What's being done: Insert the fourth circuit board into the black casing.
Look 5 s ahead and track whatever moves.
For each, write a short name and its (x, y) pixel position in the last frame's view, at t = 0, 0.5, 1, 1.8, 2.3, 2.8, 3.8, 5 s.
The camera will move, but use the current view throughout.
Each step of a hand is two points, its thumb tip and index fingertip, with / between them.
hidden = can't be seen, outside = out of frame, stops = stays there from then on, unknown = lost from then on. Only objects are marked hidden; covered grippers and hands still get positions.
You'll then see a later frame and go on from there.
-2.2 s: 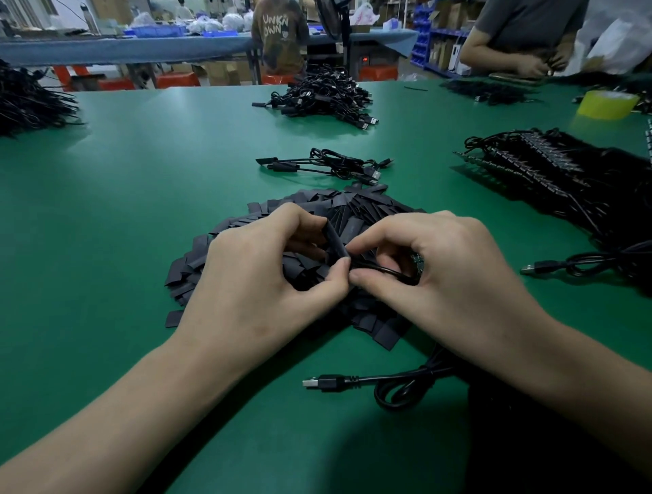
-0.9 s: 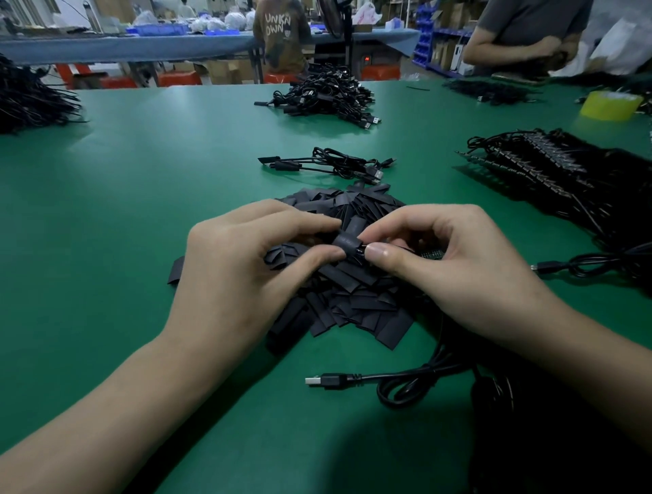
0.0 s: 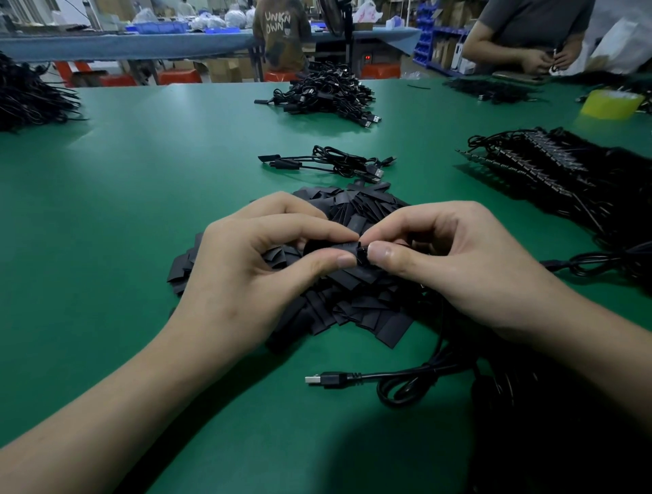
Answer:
small circuit board with black USB cable: (363, 253) (363, 252) (366, 252) (363, 266) (363, 268) (373, 251) (374, 246) (374, 255)
black sleeve casing: (334, 250) (334, 249) (337, 250) (345, 266) (345, 267) (342, 249) (343, 242) (368, 227)
left hand: (352, 254)/(356, 235) (356, 253)/(357, 231) (358, 255)/(359, 238) (358, 272)/(354, 262) (357, 274)/(354, 257) (349, 260)/(355, 237) (352, 253)/(349, 231) (374, 253)/(356, 202)
right hand: (364, 253)/(358, 256) (367, 253)/(354, 258) (370, 258)/(356, 262) (364, 267)/(356, 276) (364, 269)/(357, 278) (373, 255)/(361, 259) (371, 252)/(361, 258) (364, 238)/(361, 249)

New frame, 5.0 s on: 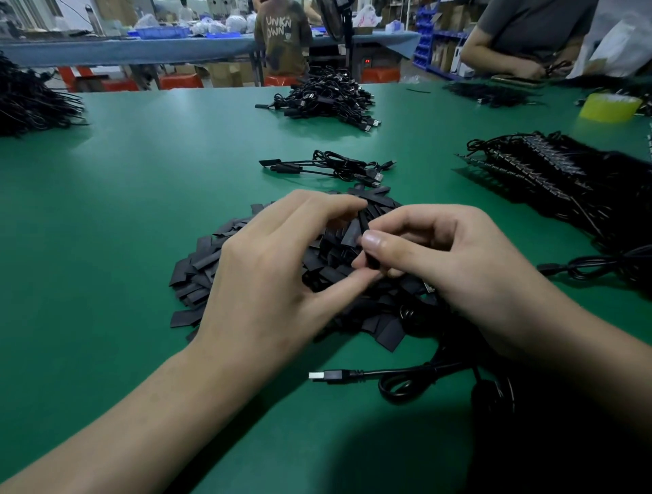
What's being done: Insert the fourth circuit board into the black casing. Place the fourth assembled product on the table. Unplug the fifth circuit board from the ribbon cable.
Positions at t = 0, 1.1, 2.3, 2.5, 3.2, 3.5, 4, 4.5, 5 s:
small circuit board with black USB cable: (373, 261) (385, 263) (372, 184) (343, 118) (281, 142) (293, 146) stops
black sleeve casing: (367, 234) (377, 242) (332, 182) (312, 120) (254, 140) (266, 144) stops
strip of circuit boards with attached cables: hidden hidden (458, 267) (458, 267) (458, 267) (461, 271) (428, 230) (399, 247) (403, 248)
small circuit board with black USB cable: hidden hidden (431, 273) (431, 273) (431, 273) (432, 273) (389, 248) (364, 256) (365, 258)
left hand: (374, 258)/(356, 207) (384, 271)/(368, 210) (320, 216)/(305, 220) (336, 227)/(323, 232) (348, 241)/(339, 249) (341, 240)/(337, 249) (367, 261)/(374, 250) (367, 271)/(364, 265) (362, 273)/(363, 269)
right hand: (364, 242)/(361, 253) (379, 235)/(361, 244) (408, 208)/(390, 214) (359, 129)/(359, 132) (307, 169)/(308, 161) (426, 264)/(432, 246) (401, 245)/(404, 225) (374, 256)/(369, 243) (375, 263)/(376, 253)

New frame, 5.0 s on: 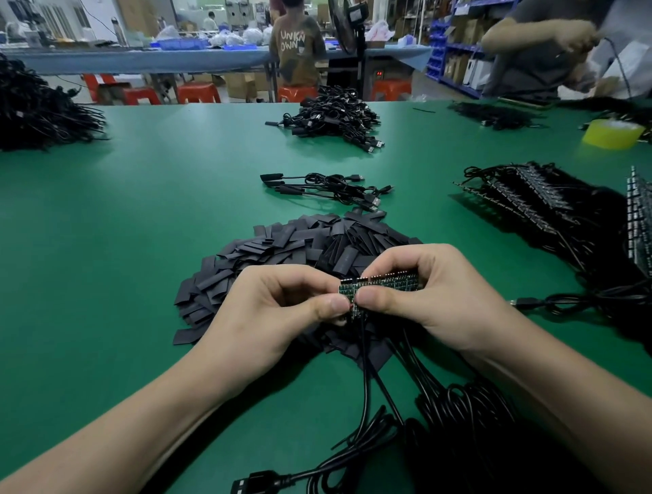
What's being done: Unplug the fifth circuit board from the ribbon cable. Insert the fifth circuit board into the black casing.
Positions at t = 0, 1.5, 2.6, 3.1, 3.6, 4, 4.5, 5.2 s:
strip of circuit boards with attached cables: (379, 288) (430, 279) (478, 281) stops
small circuit board with black USB cable: (346, 294) (323, 268) (317, 263) (394, 170) (370, 251) (377, 277) (368, 261) (361, 293)
black sleeve casing: hidden hidden hidden hidden hidden (342, 289) (324, 282) (333, 291)
left hand: (345, 306)/(346, 302) (330, 272)/(325, 271) (328, 271)/(325, 249) (333, 302)/(337, 275) (322, 283)/(327, 285) (338, 295)/(343, 285) (330, 296)/(328, 275) (337, 303)/(334, 280)
right hand: (354, 300)/(356, 290) (413, 286)/(408, 281) (411, 260)/(414, 240) (402, 182)/(391, 201) (377, 252)/(384, 274) (352, 284)/(357, 301) (376, 264)/(374, 279) (369, 279)/(377, 309)

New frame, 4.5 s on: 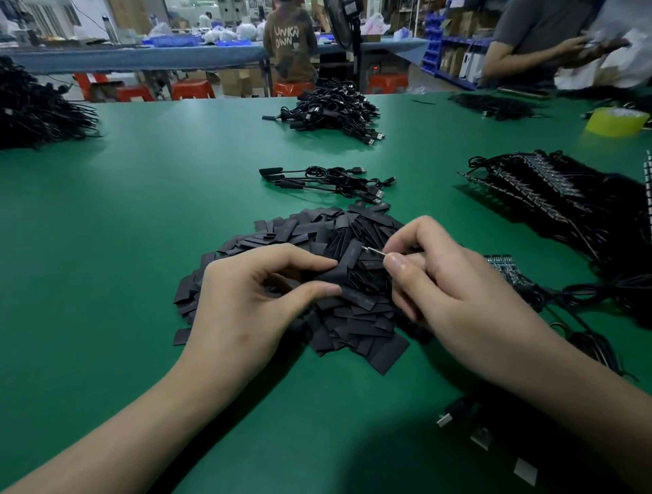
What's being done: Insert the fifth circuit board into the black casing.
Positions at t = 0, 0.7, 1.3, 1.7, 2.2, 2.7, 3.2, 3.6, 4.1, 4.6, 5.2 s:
small circuit board with black USB cable: (379, 253) (373, 286) (372, 292) (373, 293) (373, 284) (366, 283) (365, 278) (368, 271) (370, 276) (370, 273) (374, 270)
black sleeve casing: (332, 276) (343, 285) (343, 291) (353, 295) (346, 289) (338, 283) (335, 279) (341, 261) (350, 267) (349, 262) (354, 266)
left hand: (339, 290)/(336, 269) (346, 297)/(343, 273) (345, 303)/(344, 278) (350, 303)/(350, 280) (350, 299)/(358, 273) (344, 288)/(353, 265) (342, 284)/(350, 259) (330, 270)/(327, 247) (336, 275)/(333, 255) (331, 268)/(333, 243) (335, 269)/(338, 257)
right hand: (387, 256)/(384, 271) (379, 272)/(388, 303) (378, 282)/(387, 307) (373, 282)/(378, 290) (370, 294)/(376, 282) (373, 286)/(374, 287) (372, 290)/(376, 280) (375, 282)/(379, 280) (379, 281)/(384, 284) (378, 279)/(381, 279) (382, 277)/(388, 281)

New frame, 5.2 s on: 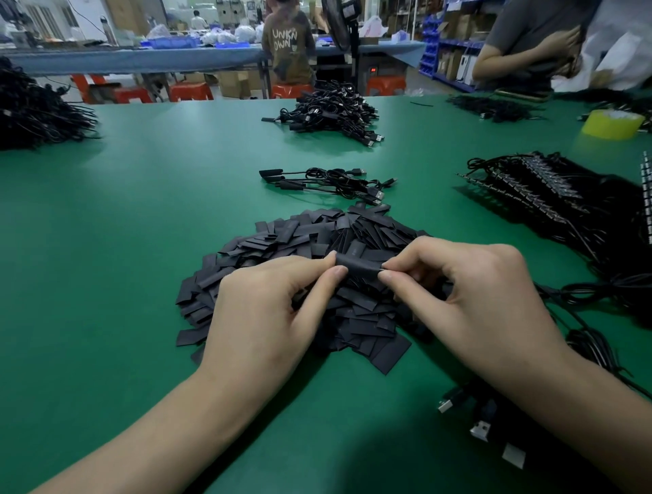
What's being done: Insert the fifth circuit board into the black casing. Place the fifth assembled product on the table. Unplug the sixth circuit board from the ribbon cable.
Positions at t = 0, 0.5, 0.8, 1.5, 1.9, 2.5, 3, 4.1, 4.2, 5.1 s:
strip of circuit boards with attached cables: (492, 267) (492, 267) (492, 267) (492, 267) (492, 267) (490, 259) (405, 277) (388, 283) (388, 285) (445, 251)
small circuit board with black USB cable: (377, 270) (367, 261) (397, 172) (289, 159) (293, 175) stops
black sleeve casing: (358, 266) (338, 251) (361, 158) (269, 171) stops
small circuit board with black USB cable: hidden hidden hidden hidden (454, 263) (479, 262) (383, 299) (367, 298) (367, 300) (362, 289)
left hand: (337, 269)/(340, 258) (312, 250)/(325, 248) (320, 254)/(329, 251) (341, 269)/(349, 276) (343, 275)/(351, 279) (338, 274)/(350, 283) (365, 294)/(370, 291) (356, 289)/(362, 295) (356, 290)/(361, 292) (347, 283)/(355, 280)
right hand: (384, 277)/(390, 280) (399, 301)/(395, 297) (434, 205)/(413, 206) (308, 149)/(307, 149) (366, 184)/(365, 187) (463, 249)/(473, 247) (372, 275)/(378, 263) (375, 291)/(368, 283) (375, 290)/(367, 282) (420, 268)/(432, 241)

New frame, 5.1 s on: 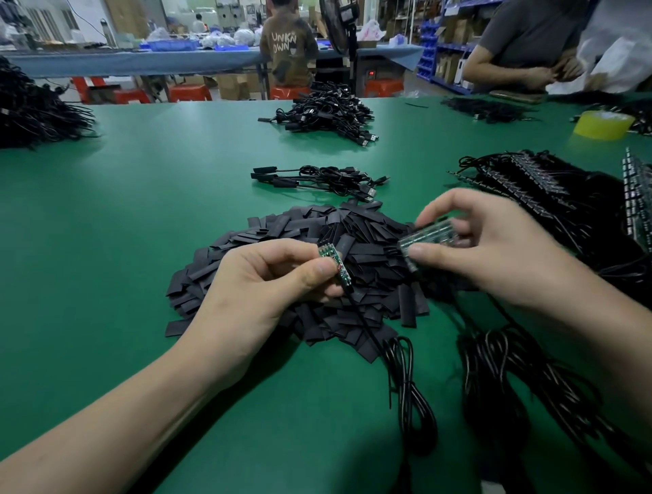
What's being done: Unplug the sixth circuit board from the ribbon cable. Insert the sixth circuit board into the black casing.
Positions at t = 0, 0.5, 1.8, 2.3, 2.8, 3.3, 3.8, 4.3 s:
strip of circuit boards with attached cables: (428, 240) (471, 259) stops
small circuit board with black USB cable: (335, 265) (345, 258) (373, 224) (368, 264) (356, 273) (355, 288) (354, 292) (357, 295)
black sleeve casing: hidden hidden (339, 272) (331, 266) (332, 274) (340, 286) (342, 292) (350, 297)
left hand: (331, 270)/(339, 268) (343, 274)/(340, 267) (346, 285)/(343, 261) (337, 274)/(336, 255) (342, 286)/(339, 266) (338, 296)/(335, 274) (343, 298)/(342, 275) (353, 302)/(353, 277)
right hand: (406, 258)/(418, 232) (347, 280)/(352, 299) (393, 227)/(381, 245) (386, 255)/(398, 287) (375, 267)/(379, 301) (371, 273)/(375, 307) (366, 285)/(376, 318) (365, 290)/(367, 320)

